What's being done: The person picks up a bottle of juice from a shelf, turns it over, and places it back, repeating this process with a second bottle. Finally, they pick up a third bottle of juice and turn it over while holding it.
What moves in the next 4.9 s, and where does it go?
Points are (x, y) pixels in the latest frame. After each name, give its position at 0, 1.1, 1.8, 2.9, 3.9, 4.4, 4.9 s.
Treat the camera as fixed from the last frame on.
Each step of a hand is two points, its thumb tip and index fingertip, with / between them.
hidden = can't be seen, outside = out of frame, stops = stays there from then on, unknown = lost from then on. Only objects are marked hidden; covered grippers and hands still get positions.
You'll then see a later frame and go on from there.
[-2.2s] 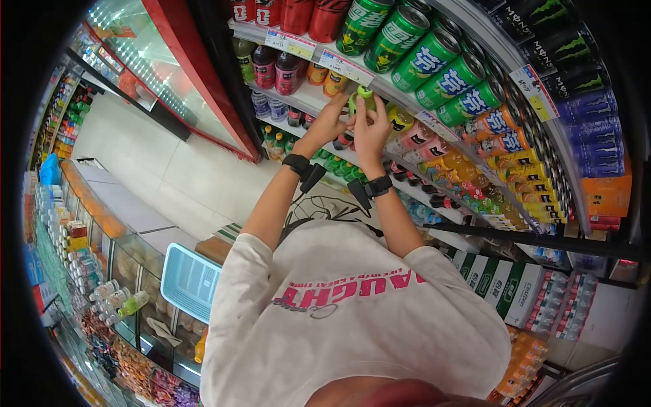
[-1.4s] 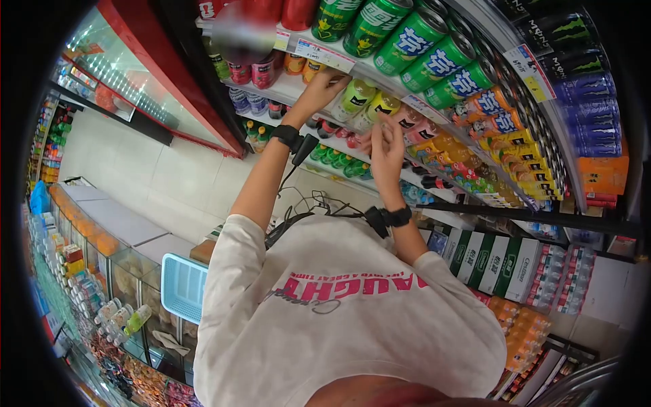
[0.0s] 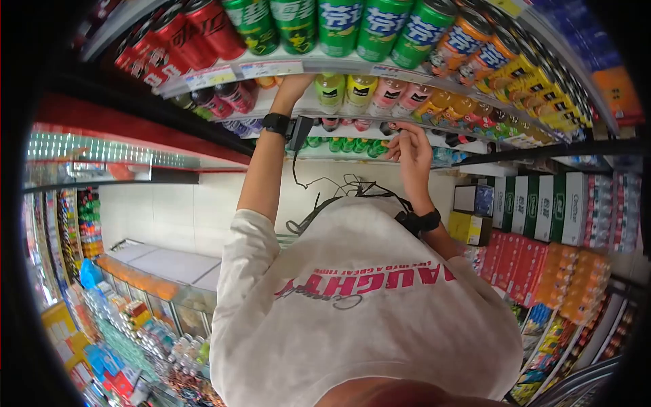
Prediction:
right hand: (404, 133)/(397, 125) (328, 88)/(336, 80) (319, 85)/(334, 77) (324, 81)/(334, 83) (325, 81)/(334, 89) (323, 83)/(333, 81) (326, 89)/(338, 74)

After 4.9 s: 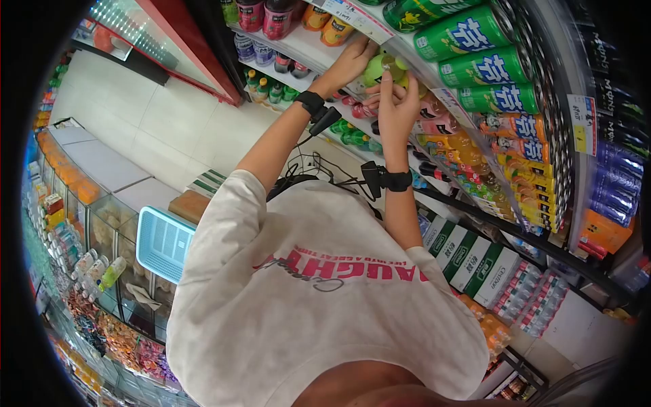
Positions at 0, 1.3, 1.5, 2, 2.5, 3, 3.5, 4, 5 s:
left hand: (375, 48)/(378, 38) (372, 46)/(374, 36) (379, 40)/(381, 27) (393, 48)/(391, 25) (383, 41)/(386, 26) (379, 48)/(375, 25) (373, 51)/(368, 28) stops
right hand: (387, 74)/(400, 67) (379, 106)/(401, 88) (380, 135)/(395, 116) (353, 167)/(349, 163) (355, 164)/(350, 161) (352, 172)/(353, 167) (335, 183)/(348, 177) (336, 181)/(350, 180) (333, 183)/(346, 187)

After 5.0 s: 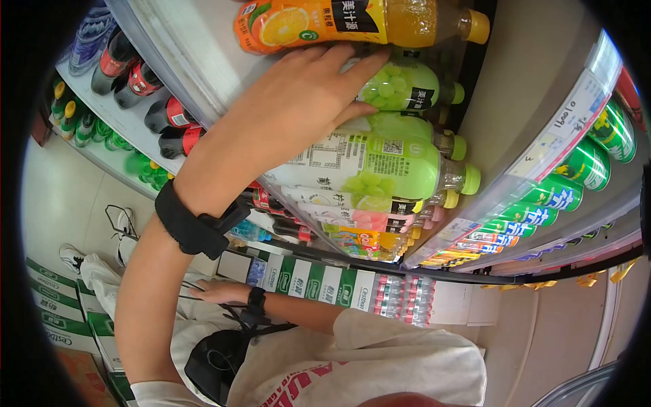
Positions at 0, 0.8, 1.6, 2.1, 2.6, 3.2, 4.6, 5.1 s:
green grape juice bottle: (392, 89) (387, 75) (393, 74) (390, 72) (387, 74) (377, 87) (444, 346) (445, 388)
left hand: (362, 105)/(381, 56) (353, 98)/(373, 51) (363, 94)/(379, 48) (362, 95)/(372, 52) (347, 96)/(360, 58) (310, 129)/(351, 69) (456, 298)/(457, 260) (297, 87)/(303, 73)
right hand: (190, 292)/(200, 282) (196, 299)/(193, 289) (188, 292)/(193, 282) (190, 294)/(196, 287) (198, 302)/(199, 301) (196, 303)/(200, 290) (437, 355)/(469, 335) (441, 406)/(461, 346)

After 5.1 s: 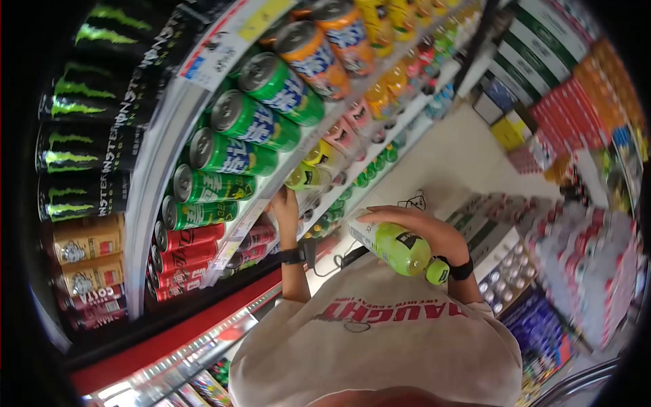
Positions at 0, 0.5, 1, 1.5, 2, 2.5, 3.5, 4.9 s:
green grape juice bottle: (397, 246) (417, 281) (362, 309) (347, 323) (329, 319) (326, 315) (334, 290) (323, 295)
green grape juice bottle: hidden hidden hidden hidden (288, 173) (291, 177) (278, 163) (276, 154)
left hand: (290, 186)/(285, 178) (286, 170)/(278, 160) (287, 162)/(282, 145) (288, 166)/(278, 149) (278, 169)/(265, 154) (280, 166)/(262, 150) (284, 153)/(266, 142) (288, 156)/(265, 142)
right hand: (396, 263)/(366, 218) (408, 296)/(395, 255) (347, 313)/(357, 286) (336, 329)/(341, 304) (321, 326)/(323, 302) (319, 320)/(322, 297) (324, 293)/(329, 271) (313, 299)/(316, 278)

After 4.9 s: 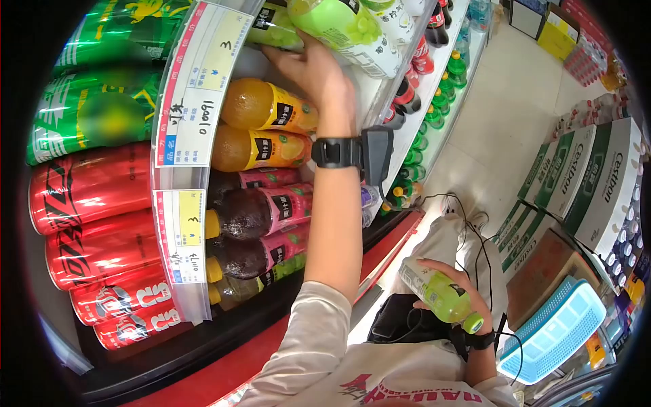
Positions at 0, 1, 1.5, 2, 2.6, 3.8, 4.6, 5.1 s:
green grape juice bottle: (341, 28) (341, 28) (341, 28) (341, 28) (341, 28) (341, 28) (324, 26) (327, 25)
green grape juice bottle: (440, 294) (445, 292) (445, 287) (449, 284) (446, 287) (481, 290) (555, 362) (573, 381)
green grape juice bottle: (282, 31) (282, 39) (282, 35) (286, 38) (294, 46) (304, 54) hidden hidden
left hand: (305, 23)/(262, 32) (296, 32)/(269, 31) (306, 28)/(262, 28) (310, 21)/(264, 21) (312, 41)/(264, 40) (332, 56)/(293, 49) (363, 37)/(308, 37) (355, 22)/(307, 33)
right hand: (422, 307)/(422, 264) (427, 303)/(430, 259) (421, 298)/(430, 253) (425, 297)/(435, 251) (422, 298)/(430, 251) (451, 302)/(468, 249) (513, 360)/(581, 313) (528, 383)/(603, 329)

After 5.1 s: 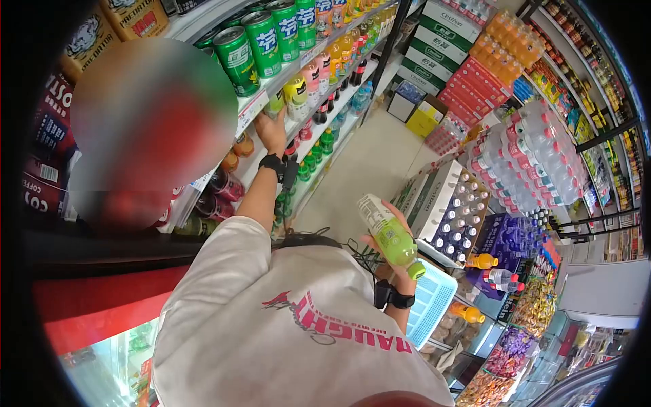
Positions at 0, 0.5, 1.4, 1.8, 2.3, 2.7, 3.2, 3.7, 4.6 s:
green grape juice bottle: (390, 236) (403, 236) (421, 235) (418, 250) (398, 242) (386, 212) (400, 176) (395, 201) (392, 207)
left hand: (286, 107)/(263, 103) (290, 120)/(267, 113) (296, 179)/(277, 150) (292, 184)/(276, 150) (300, 181)/(282, 150) (332, 194)/(330, 190) (446, 354)/(443, 352) (457, 366)/(446, 361) (436, 380)/(447, 372)
right hand: (362, 241)/(383, 203) (377, 242)/(397, 205) (398, 237)/(412, 218) (398, 245)/(413, 233) (378, 244)/(385, 239) (380, 214)/(375, 215) (390, 180)/(389, 180) (386, 211)/(383, 205) (381, 219)/(380, 210)

